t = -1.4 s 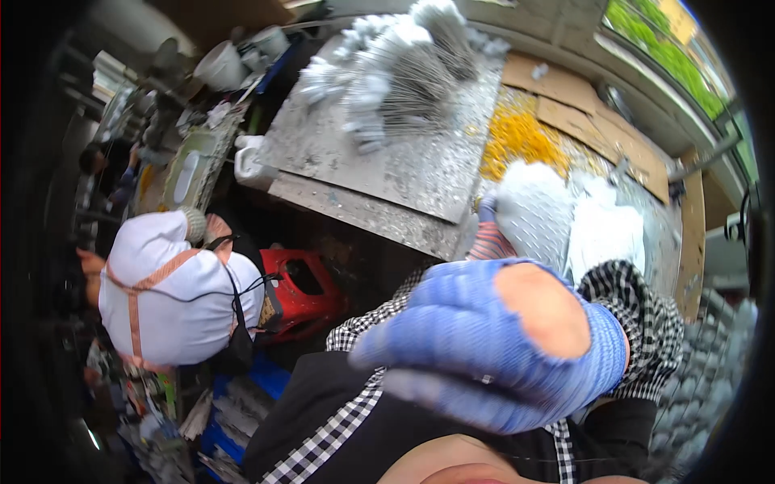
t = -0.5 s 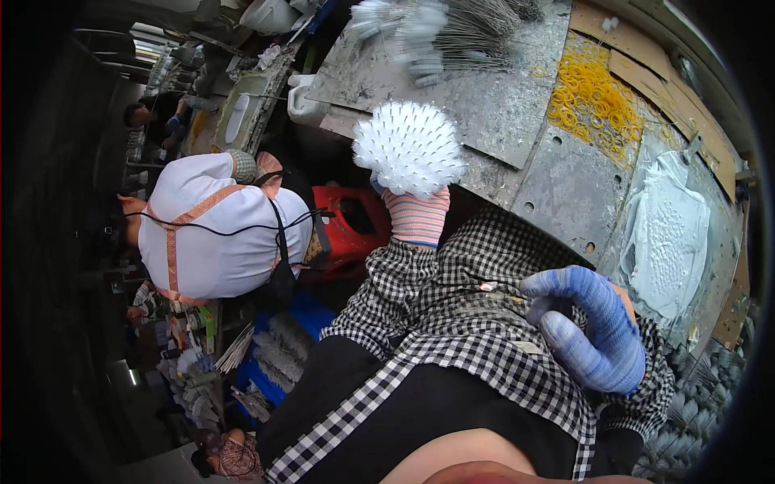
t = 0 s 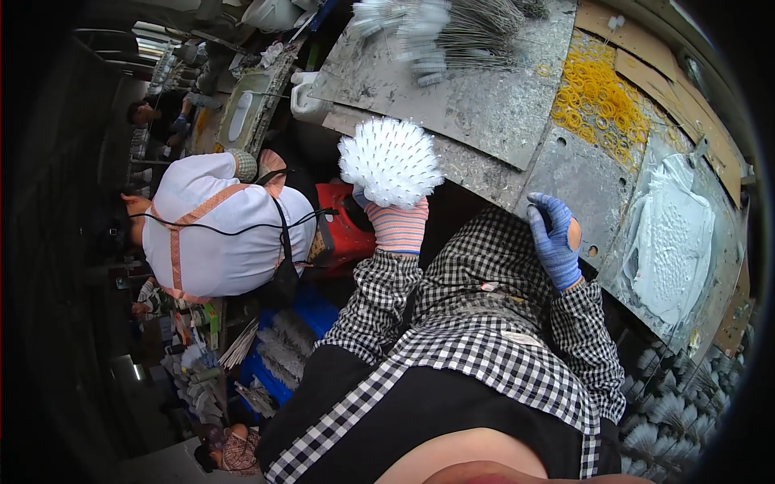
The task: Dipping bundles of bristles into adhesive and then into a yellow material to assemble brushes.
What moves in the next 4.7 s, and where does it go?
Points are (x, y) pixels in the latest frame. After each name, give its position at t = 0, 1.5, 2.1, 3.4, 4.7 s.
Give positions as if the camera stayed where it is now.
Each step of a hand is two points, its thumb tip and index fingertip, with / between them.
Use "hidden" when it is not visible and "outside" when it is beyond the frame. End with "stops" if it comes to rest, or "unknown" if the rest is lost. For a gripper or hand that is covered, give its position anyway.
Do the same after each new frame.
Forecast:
rubber-banded bundle of white wire brushes: (390, 163) (610, 162) (691, 246) (690, 283) (664, 205)
left hand: (358, 176)/(376, 151) (661, 132)/(656, 109) (692, 249)/(709, 252) (696, 268)/(703, 272) (728, 182)/(725, 174)
right hand: (535, 211)/(536, 199) (619, 188)/(634, 164) (667, 242)/(671, 229) (654, 255)/(662, 240) (679, 222)/(689, 221)

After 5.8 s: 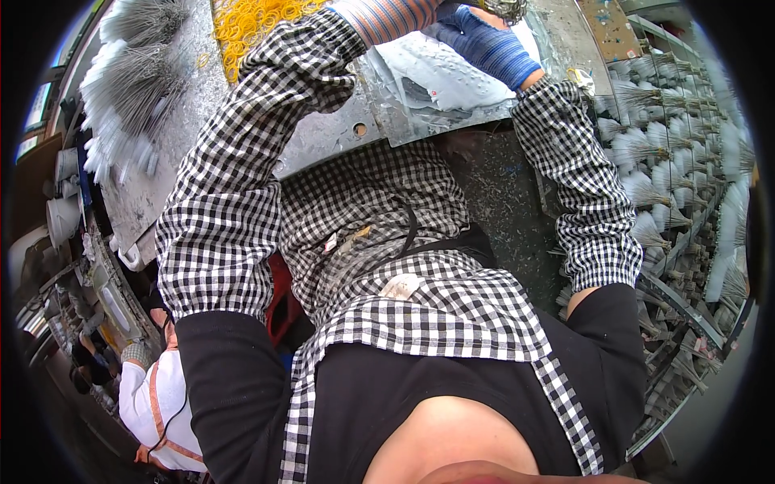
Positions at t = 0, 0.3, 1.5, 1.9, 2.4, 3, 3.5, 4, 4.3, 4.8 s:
rubber-banded bundle of white wire brushes: (484, 6) (469, 14) (347, 10) (353, 57) (312, 70) (226, 146) (327, 52) (341, 50) (266, 217) (267, 247)
left hand: outside (457, 12)/outside outside (327, 102)/(359, 83) (298, 116)/(309, 99) (286, 215)/(284, 198) (308, 204)/(299, 183) (313, 197)/(275, 175) (293, 230)/(259, 209) (271, 265)/(253, 248)
right hand: (431, 26)/(434, 7) (429, 40)/(427, 32) (547, 65)/(542, 53) (437, 50)/(437, 49) (376, 100)/(376, 95) (269, 152)/(263, 167) (303, 114)/(303, 108) (320, 122)/(315, 104) (311, 242)/(284, 234) (304, 151)/(296, 145)

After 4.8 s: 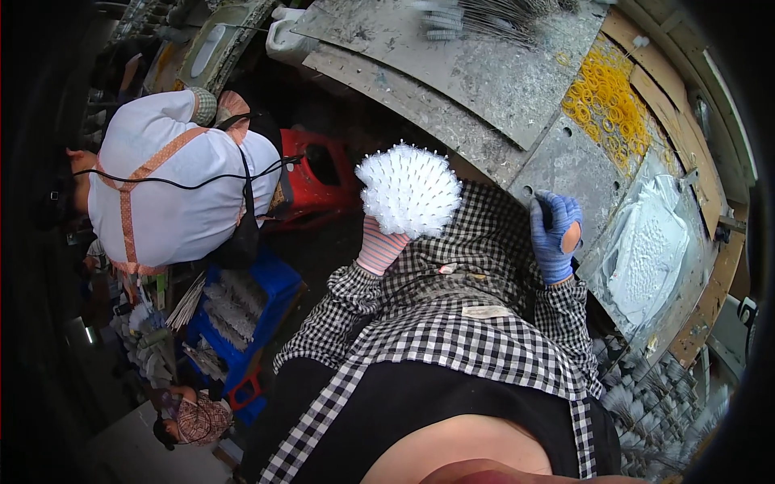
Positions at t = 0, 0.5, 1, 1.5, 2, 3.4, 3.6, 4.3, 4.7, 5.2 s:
rubber-banded bundle of white wire brushes: (409, 191) (390, 172) (436, 149) (508, 154) (551, 176) (643, 150) (640, 150) (633, 140) (645, 144) (675, 226)
left hand: (391, 202)/(402, 179) (404, 201)/(399, 167) (457, 197)/(453, 150) (498, 147)/(507, 114) (557, 132)/(588, 175) (650, 169)/(663, 141) (644, 160)/(661, 135) (639, 150)/(655, 130) (663, 165)/(679, 147) (679, 247)/(692, 256)
right hand: (538, 199)/(542, 192) (528, 196)/(532, 191) (528, 196)/(533, 192) (536, 225)/(536, 216) (643, 241)/(636, 191) (642, 200)/(657, 182) (640, 199)/(658, 182) (639, 193)/(644, 182) (646, 186)/(651, 179) (651, 236)/(657, 232)

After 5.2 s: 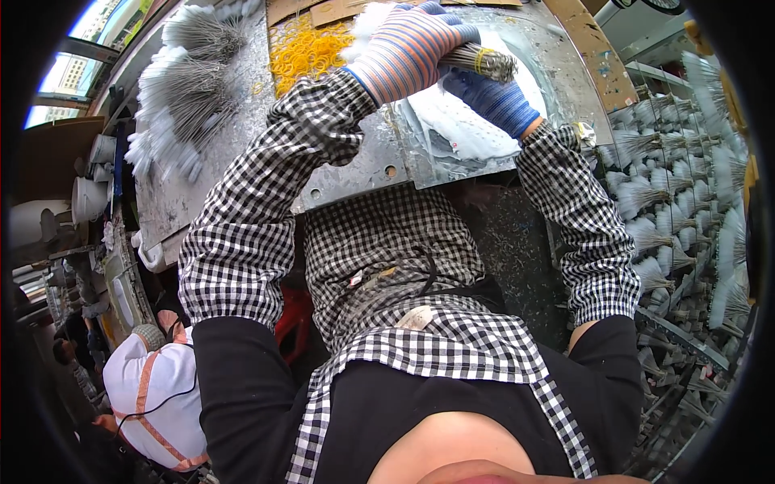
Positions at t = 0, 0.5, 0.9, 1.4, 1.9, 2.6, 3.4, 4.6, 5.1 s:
rubber-banded bundle of white wire brushes: (438, 51) (438, 70) (438, 67) (437, 67) (379, 86) (232, 135) (157, 94) outside outside
left hand: (456, 56)/(470, 42) (458, 75)/(477, 66) (460, 76)/(483, 65) (458, 77)/(480, 68) (372, 61)/(377, 47) (211, 115)/(216, 104) (124, 62)/(121, 62) outside (284, 128)/(271, 102)
right hand: (443, 85)/(448, 74) (446, 94)/(457, 87) (449, 93)/(458, 87) (449, 95)/(457, 90) (528, 67)/(532, 52) outside (146, 7)/(147, 1) outside unknown

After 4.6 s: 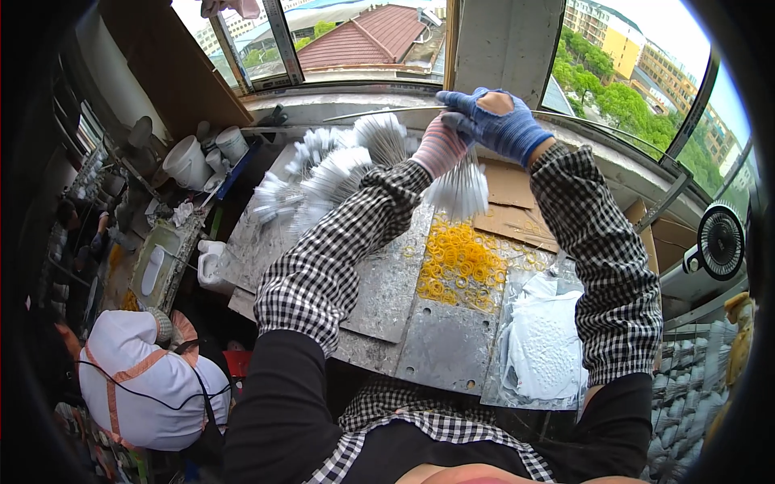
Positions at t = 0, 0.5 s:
rubber-banded bundle of white wire brushes: (458, 172) (599, 169)
left hand: (443, 101)/(460, 97) (414, 296)/(417, 270)
right hand: (437, 118)/(436, 91) (624, 121)/(619, 112)

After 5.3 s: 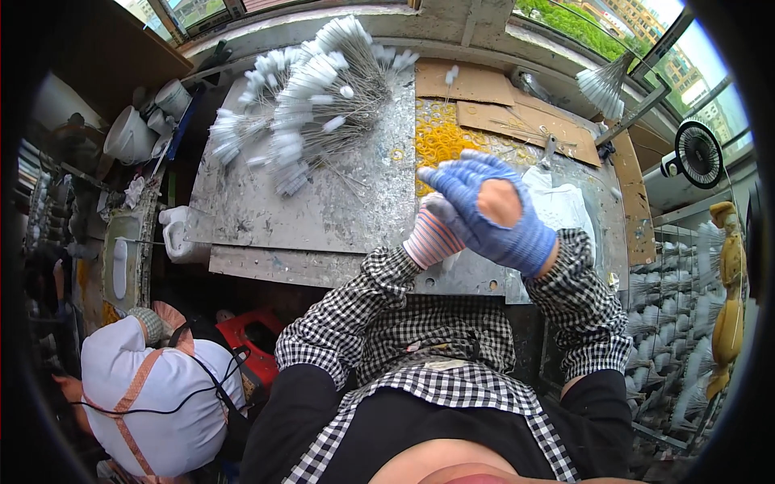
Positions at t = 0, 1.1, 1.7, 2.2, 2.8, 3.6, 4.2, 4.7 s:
loose bunch of white wire brushes: (451, 230) (483, 231) (505, 245) (459, 291) (448, 296) (539, 251) (447, 306) (455, 339)
left hand: (476, 222)/(477, 192) (451, 276)/(468, 225) (457, 283)/(471, 238) (456, 333)/(451, 289) (445, 332)/(442, 330) (401, 333)/(392, 325) (470, 373)/(460, 335) (475, 346)/(485, 302)
right hand: (440, 206)/(435, 176) (461, 249)/(456, 220) (502, 248)/(495, 229) (446, 325)/(449, 294) (452, 326)/(449, 320) (516, 288)/(518, 266) (444, 354)/(448, 320) (454, 373)/(436, 346)

